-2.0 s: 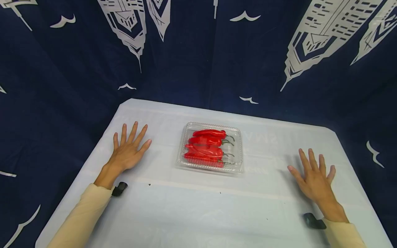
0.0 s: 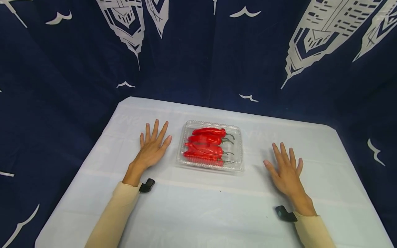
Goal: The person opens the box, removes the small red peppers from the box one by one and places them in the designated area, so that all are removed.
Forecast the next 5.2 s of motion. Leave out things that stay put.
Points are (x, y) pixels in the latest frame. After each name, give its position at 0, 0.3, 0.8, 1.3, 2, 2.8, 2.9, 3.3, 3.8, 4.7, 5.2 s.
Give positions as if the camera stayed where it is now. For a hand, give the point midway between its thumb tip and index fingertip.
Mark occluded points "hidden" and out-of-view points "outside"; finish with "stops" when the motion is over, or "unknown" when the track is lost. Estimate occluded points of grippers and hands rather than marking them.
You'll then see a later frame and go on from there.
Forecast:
left hand: (174, 130) (179, 130) (183, 133) (185, 134) (188, 137) (188, 139) (188, 139) (187, 142) stops

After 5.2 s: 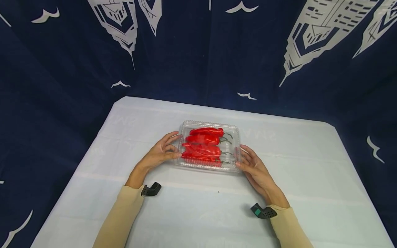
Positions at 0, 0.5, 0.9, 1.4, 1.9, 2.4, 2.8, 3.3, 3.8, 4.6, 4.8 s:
right hand: (242, 154) (242, 156) (242, 158) (240, 160) (238, 161) (238, 162) (238, 162) (238, 167) (238, 168) (239, 172) (240, 172)

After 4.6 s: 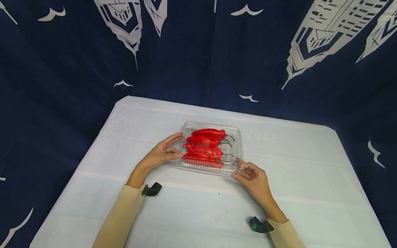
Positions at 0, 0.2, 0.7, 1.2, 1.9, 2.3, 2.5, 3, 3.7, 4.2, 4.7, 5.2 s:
left hand: (186, 145) (187, 145) (185, 144) (185, 144) (183, 146) (184, 146) (185, 148) (187, 151) (186, 155) stops
right hand: (241, 174) (242, 174) (244, 165) (243, 159) stops

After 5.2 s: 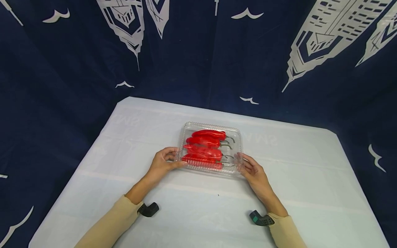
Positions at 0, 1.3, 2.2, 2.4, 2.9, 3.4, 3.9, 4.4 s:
clear plastic clamshell box: (210, 148) (209, 148) (212, 128) stops
left hand: (187, 157) (186, 161) (186, 152) (185, 147) (185, 135) (187, 142) stops

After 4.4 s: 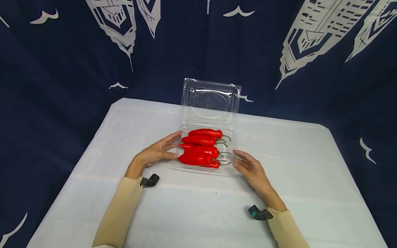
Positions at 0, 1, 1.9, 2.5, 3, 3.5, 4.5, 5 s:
right hand: (238, 158) (243, 145) (222, 139) (206, 141) (201, 142) stops

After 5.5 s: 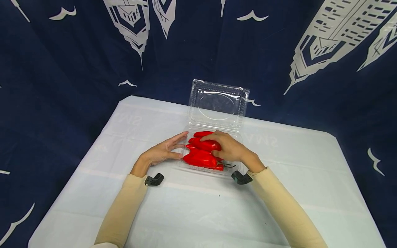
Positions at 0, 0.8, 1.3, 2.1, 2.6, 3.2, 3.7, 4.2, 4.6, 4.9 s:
small red pepper: (207, 145) (220, 140) (230, 136) (250, 134) (258, 136) (259, 141) (258, 146) (253, 148) stops
right hand: (211, 147) (222, 142) (232, 137) (250, 134) (259, 134) (261, 138) (261, 142) (256, 144) stops

